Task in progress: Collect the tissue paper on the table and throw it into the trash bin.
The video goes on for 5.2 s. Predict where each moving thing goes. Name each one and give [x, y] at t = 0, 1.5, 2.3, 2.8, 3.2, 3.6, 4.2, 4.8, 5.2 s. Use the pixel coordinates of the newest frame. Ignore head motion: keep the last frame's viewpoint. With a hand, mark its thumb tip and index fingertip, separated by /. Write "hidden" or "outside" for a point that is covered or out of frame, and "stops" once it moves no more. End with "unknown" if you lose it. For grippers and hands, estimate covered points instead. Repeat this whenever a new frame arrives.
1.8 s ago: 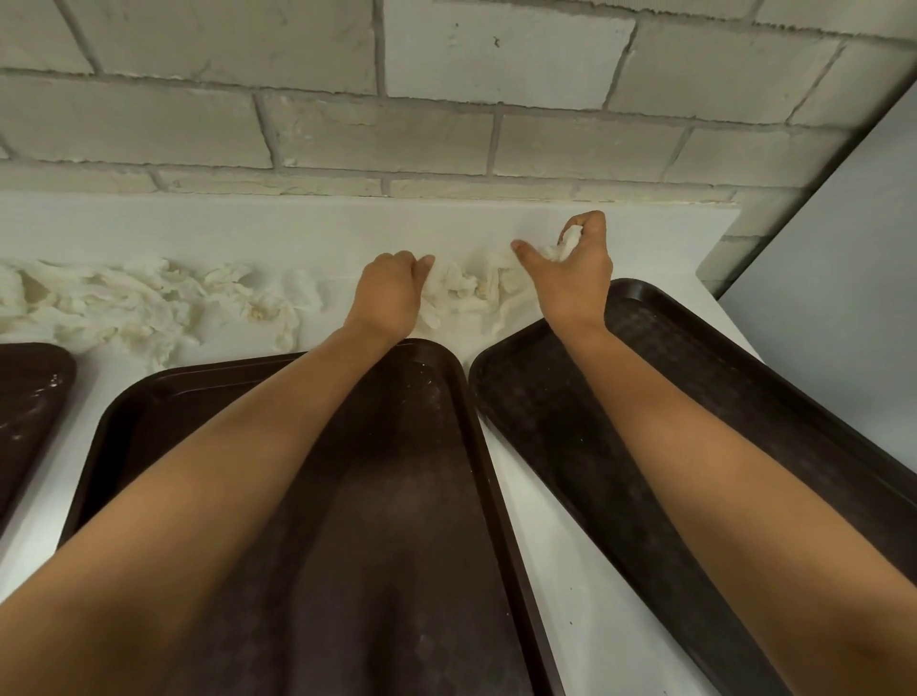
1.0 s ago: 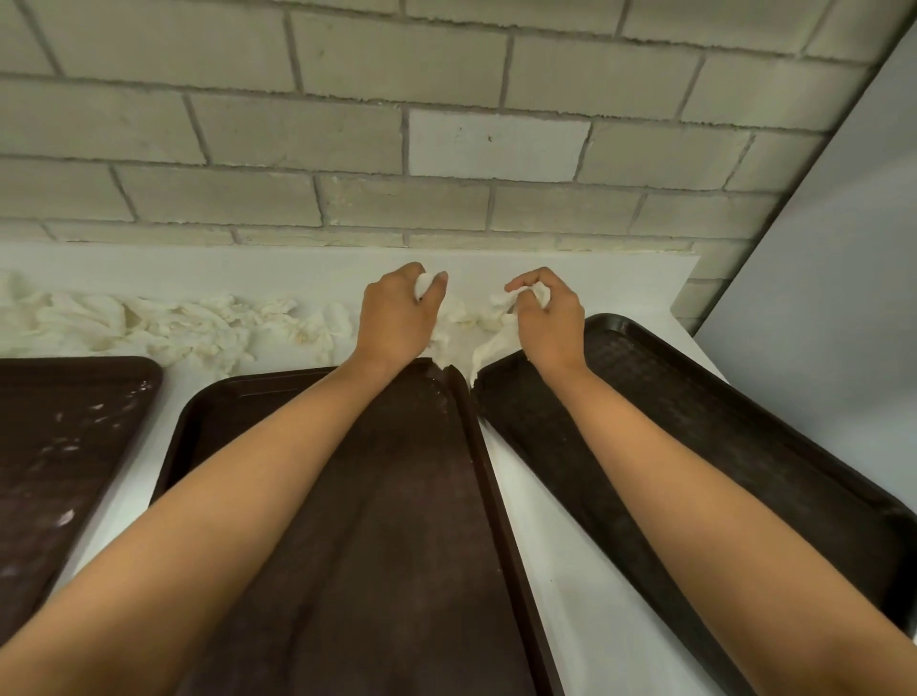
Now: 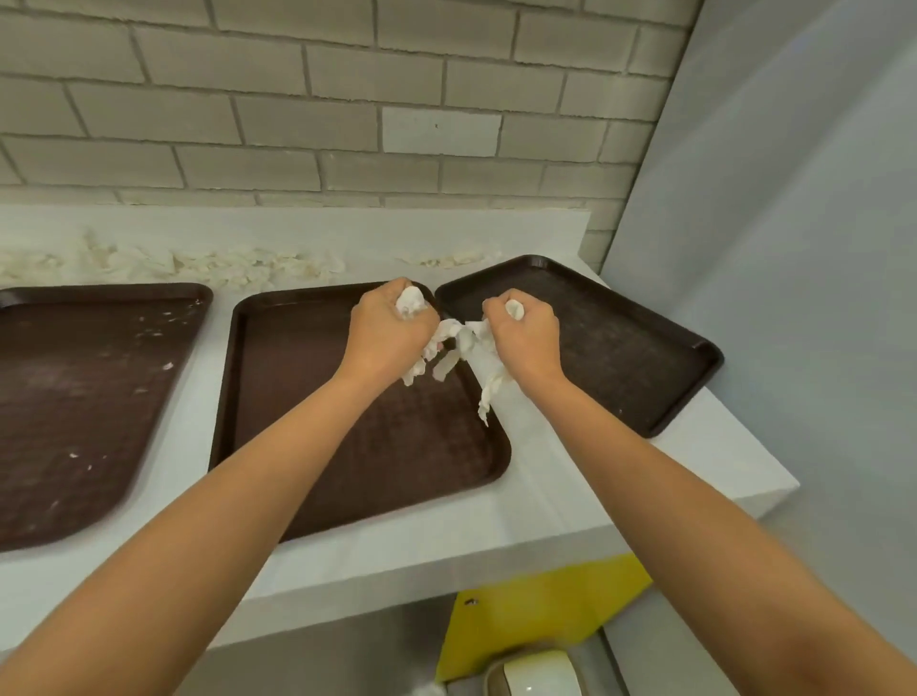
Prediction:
crumpled white tissue bunch: [423, 330] [594, 685] outside outside outside hidden hidden hidden hidden
crumpled white tissue bunch: [490, 353] outside outside hidden hidden hidden hidden hidden hidden
white swing lid of trash bin: [542, 677] [542, 677] [542, 677] [540, 680] [537, 686] [540, 688] outside stops
left hand: [425, 318]/[420, 326] [615, 666]/[581, 680] outside outside outside outside outside/[604, 692] [647, 646]/[633, 618] [584, 528]/[566, 497]
right hand: [490, 302]/[489, 324] [664, 654]/[689, 685] outside outside outside outside outside [668, 603]/[651, 569] [619, 507]/[600, 484]

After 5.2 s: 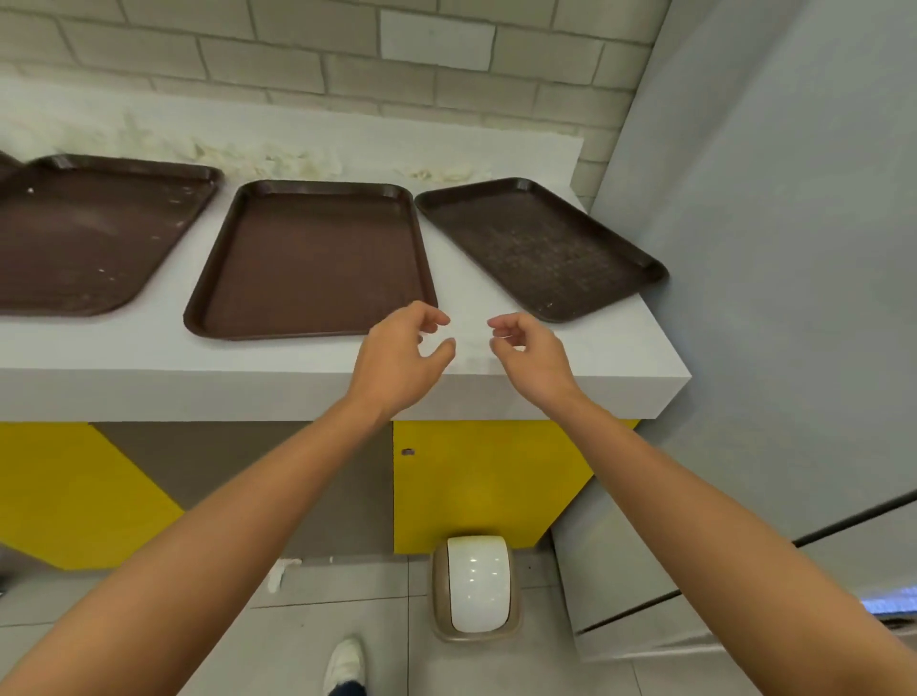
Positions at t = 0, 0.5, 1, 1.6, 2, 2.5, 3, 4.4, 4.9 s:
small white tissue wad: [423, 175] [423, 175] [423, 175] [423, 175] [429, 168] [428, 167] [416, 143] [404, 228] [486, 360]
small white tissue wad: [453, 174] [453, 174] [453, 174] [453, 174] [449, 171] [443, 171] [439, 142] [458, 236] [539, 366]
left hand: [452, 335]/[447, 316] [382, 214]/[382, 202] [393, 175]/[390, 164] [423, 164]/[418, 148] [433, 168]/[427, 163] [425, 165]/[418, 169] [423, 141]/[409, 154] [426, 211]/[407, 248] [491, 325]/[485, 365]
right hand: [495, 337]/[487, 322] [442, 225]/[442, 218] [439, 181]/[454, 179] [456, 158]/[466, 155] [446, 167]/[463, 168] [451, 171]/[450, 171] [450, 141]/[450, 155] [450, 233]/[450, 244] [530, 369]/[548, 374]

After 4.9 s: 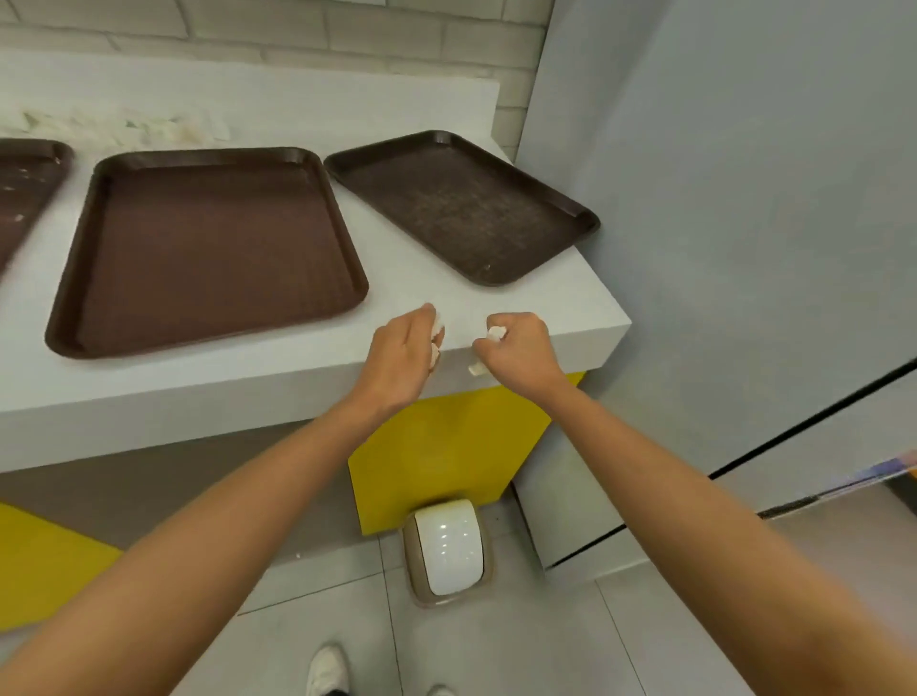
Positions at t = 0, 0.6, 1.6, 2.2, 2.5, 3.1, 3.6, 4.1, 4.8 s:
small white tissue wad: [434, 346] [448, 495] hidden hidden hidden hidden hidden hidden hidden
small white tissue wad: [490, 343] [502, 500] [456, 573] hidden hidden hidden hidden hidden hidden
white swing lid of trash bin: [449, 547] [449, 547] [449, 523] [450, 524] [452, 548] [452, 548] [452, 548] [452, 548] hidden
left hand: [434, 307]/[434, 353] [459, 486]/[467, 494] [443, 575]/[456, 565] [447, 578]/[461, 564] [447, 572]/[455, 555] [446, 489]/[443, 469] [364, 382]/[358, 361] [177, 223]/[172, 208] [131, 127]/[128, 121]
right hand: [481, 347]/[501, 350] [492, 492]/[486, 490] [455, 557]/[448, 561] [465, 565]/[459, 569] [468, 561]/[465, 567] [468, 467]/[463, 472] [411, 350]/[402, 357] [244, 206]/[242, 216] [182, 117]/[197, 119]

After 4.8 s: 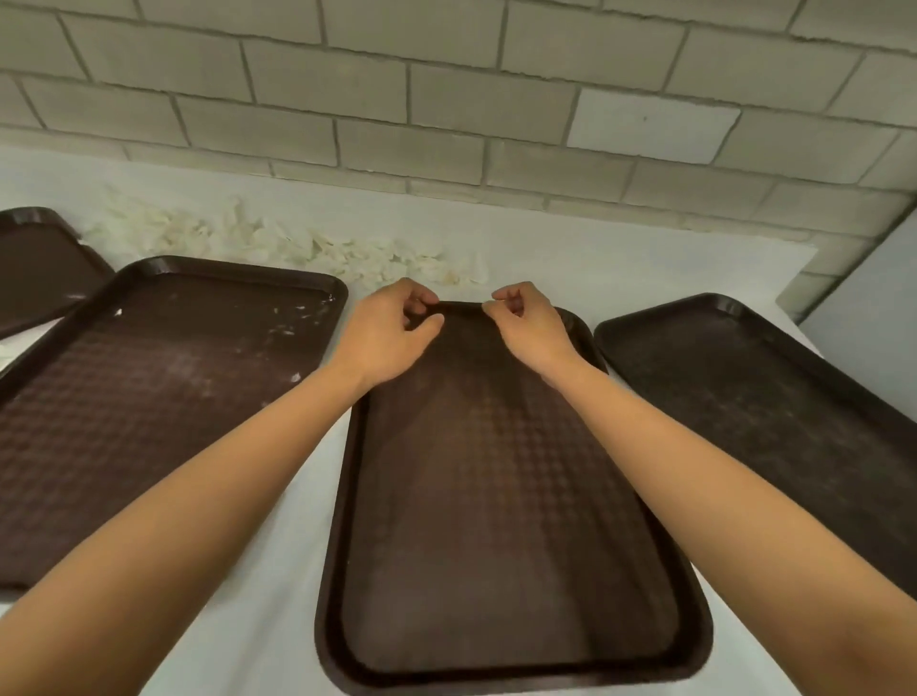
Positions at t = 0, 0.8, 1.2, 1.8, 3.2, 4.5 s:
white tissue bunch with long strip: [405, 265] [405, 265] [405, 265] [401, 274] [398, 257] [463, 537]
white tissue piece: [461, 270] [431, 280] [438, 267] [464, 266] [465, 286] [596, 555]
left hand: [440, 314]/[435, 301] [407, 259]/[404, 249] [399, 259]/[396, 246] [401, 279]/[398, 261] [381, 207]/[374, 230] [487, 466]/[480, 514]
right hand: [486, 297]/[493, 293] [434, 268]/[444, 265] [455, 268]/[445, 254] [476, 261]/[452, 258] [450, 245]/[466, 261] [593, 464]/[575, 523]

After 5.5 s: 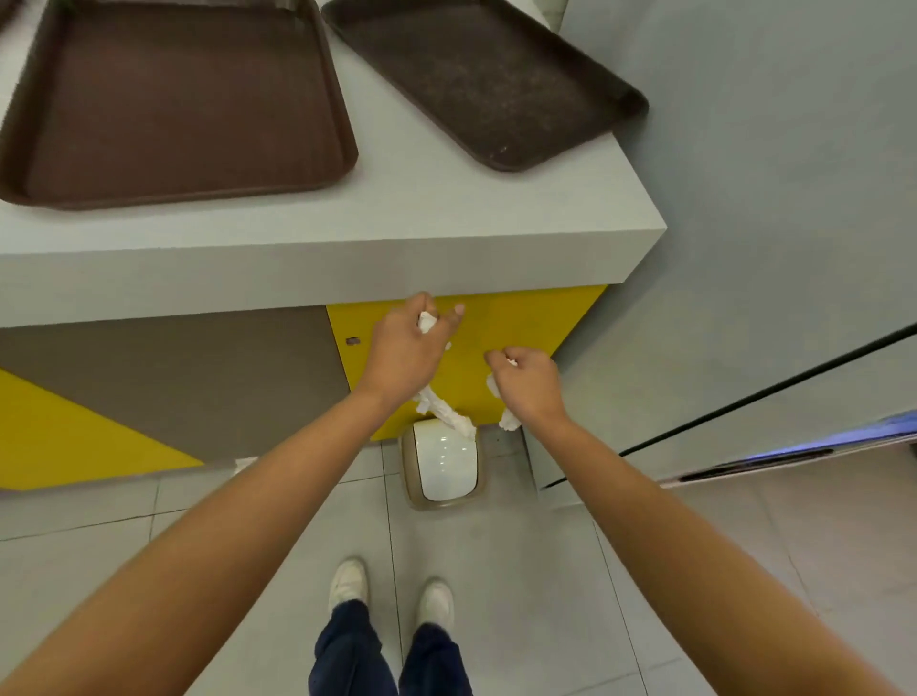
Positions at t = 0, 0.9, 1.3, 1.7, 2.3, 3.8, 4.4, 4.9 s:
white tissue bunch with long strip: [433, 376] [437, 447] [448, 458] [465, 479] [458, 480] hidden hidden hidden
white tissue piece: [503, 402] [470, 478] hidden hidden hidden hidden hidden hidden
white swing lid of trash bin: [446, 459] [446, 459] [448, 434] [444, 439] [445, 436] [443, 461] [443, 461] hidden
left hand: [459, 302]/[433, 331] [432, 455]/[437, 431] [427, 459]/[444, 445] [449, 479]/[458, 466] [438, 487]/[448, 467] [371, 280]/[366, 255] [63, 71]/[56, 51] outside
right hand: [492, 356]/[512, 378] [465, 484]/[465, 465] [443, 480]/[452, 475] [449, 497]/[454, 486] [456, 501]/[460, 474] [411, 261]/[399, 253] [141, 63]/[131, 52] outside

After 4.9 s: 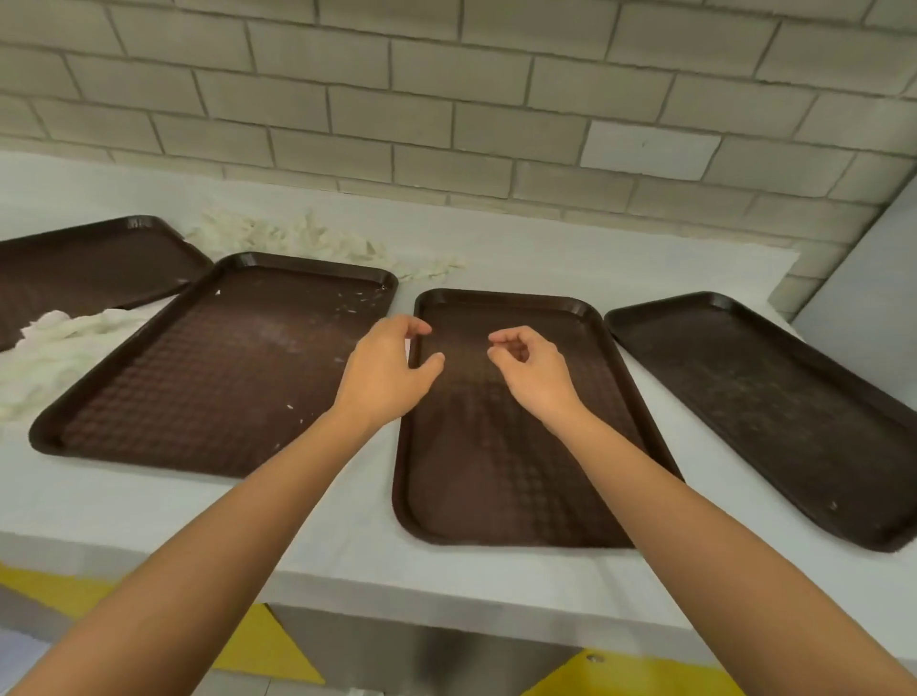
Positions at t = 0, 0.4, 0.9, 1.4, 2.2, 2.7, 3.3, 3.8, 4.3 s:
twisted white tissue piece: [437, 268] [437, 268] [437, 268] [412, 277] [443, 256] [453, 258] [448, 254] [452, 272] [494, 307]
small crumpled white tissue: [387, 263] [387, 263] [387, 263] [387, 263] [387, 260] [401, 263] [404, 235] [399, 238] [421, 266]
left hand: [442, 350]/[427, 323] [416, 290]/[404, 272] [392, 265]/[385, 251] [390, 264]/[385, 249] [413, 269]/[393, 246] [393, 253]/[400, 244] [397, 221]/[401, 218] [420, 236]/[409, 236] [425, 265]/[421, 258]
right hand: [491, 345]/[488, 334] [462, 283]/[467, 274] [419, 257]/[439, 246] [412, 262]/[421, 262] [426, 241]/[442, 238] [443, 245]/[446, 241] [438, 219]/[448, 224] [424, 230]/[446, 237] [482, 259]/[484, 270]

